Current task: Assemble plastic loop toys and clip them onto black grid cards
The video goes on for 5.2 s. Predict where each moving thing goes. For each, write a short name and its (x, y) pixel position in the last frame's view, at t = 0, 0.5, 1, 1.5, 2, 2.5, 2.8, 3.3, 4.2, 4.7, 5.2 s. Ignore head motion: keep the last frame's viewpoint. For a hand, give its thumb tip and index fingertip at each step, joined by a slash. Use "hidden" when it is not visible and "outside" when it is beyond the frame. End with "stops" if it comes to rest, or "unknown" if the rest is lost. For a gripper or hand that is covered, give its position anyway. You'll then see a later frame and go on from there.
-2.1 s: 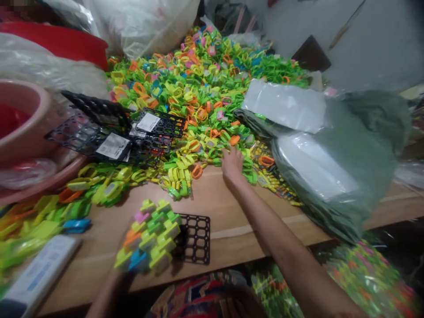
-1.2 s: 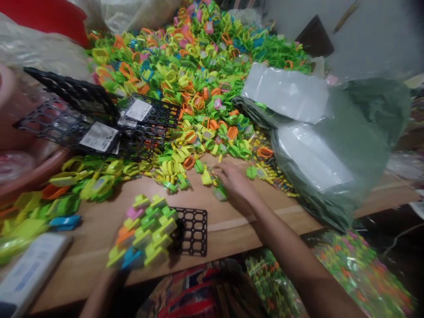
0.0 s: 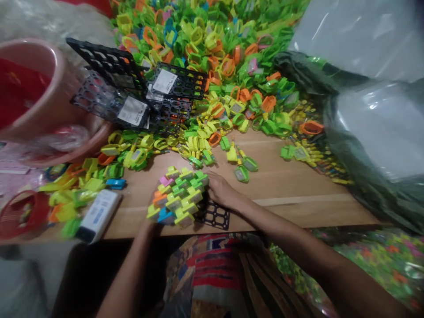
black grid card with clipped toys: (189, 200) (177, 195) (177, 194) (182, 192) (177, 192) (179, 192) (176, 192) (175, 193) (172, 193) (170, 193) (175, 191)
green plastic loop toy: (242, 175) (242, 175) (207, 193) (199, 210) (188, 210) (190, 210) (189, 211) (187, 210) (181, 212) (181, 211) (183, 208)
yellow plastic loop toy: (232, 155) (232, 155) (232, 155) (232, 155) (231, 155) (217, 167) (203, 186) (195, 196) (190, 198) (187, 198) (188, 195)
green plastic loop toy: (250, 163) (250, 163) (250, 163) (250, 163) (250, 163) (250, 163) (250, 163) (250, 163) (204, 175) (189, 190) (192, 186)
green plastic loop toy: (201, 179) (185, 175) (185, 172) (191, 171) (187, 168) (188, 169) (188, 170) (186, 168) hidden hidden hidden
left hand: (170, 199)/(167, 197) (155, 189)/(157, 189) (170, 217)/(169, 205) (173, 210)/(173, 204) (174, 207)/(172, 198) (175, 206)/(172, 198) (175, 208)/(172, 200) (171, 207)/(170, 200) stops
right hand: (211, 188)/(197, 187) (242, 161)/(234, 164) (206, 204)/(203, 198) (205, 215)/(196, 218) (231, 156)/(224, 155) (225, 170)/(224, 171) (202, 198)/(195, 200) (197, 200)/(189, 205) (196, 191)/(193, 191) (200, 195)/(193, 202) (197, 203)/(194, 208)

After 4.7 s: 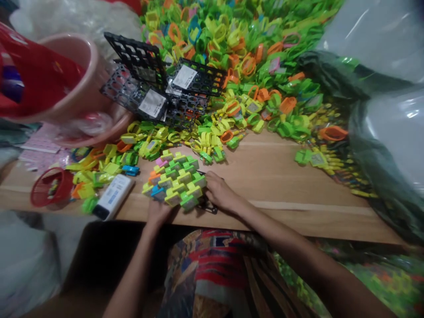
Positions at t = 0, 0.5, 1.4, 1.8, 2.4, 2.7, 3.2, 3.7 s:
orange plastic loop toy: (227, 136) (227, 136) (227, 136) (220, 149) (200, 173) (198, 173) (198, 176) (199, 176)
green plastic loop toy: (233, 142) (233, 142) (233, 142) (233, 142) (233, 142) (233, 142) (223, 148) (208, 165)
right hand: (208, 188)/(201, 194) (204, 196)/(201, 200) (238, 132)/(233, 134) (227, 158)/(223, 157) (207, 182)/(197, 182) (212, 171)/(206, 174) (227, 159)/(224, 161) (215, 177)/(204, 177)

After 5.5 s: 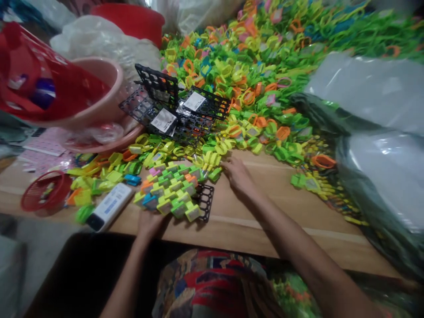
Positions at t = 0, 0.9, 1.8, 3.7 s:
orange plastic loop toy: (191, 178) (195, 186) (190, 184) (187, 188)
yellow plastic loop toy: (193, 212) (195, 220) (186, 222) (184, 224)
green plastic loop toy: (215, 174) (205, 208) (193, 211) (188, 214)
yellow plastic loop toy: hidden (219, 188) (222, 196) (197, 202)
yellow plastic loop toy: hidden (217, 175) hidden (209, 186)
right hand: (224, 171)/(219, 170) (210, 213)/(201, 216) (227, 187)/(221, 188) (208, 197)/(204, 198)

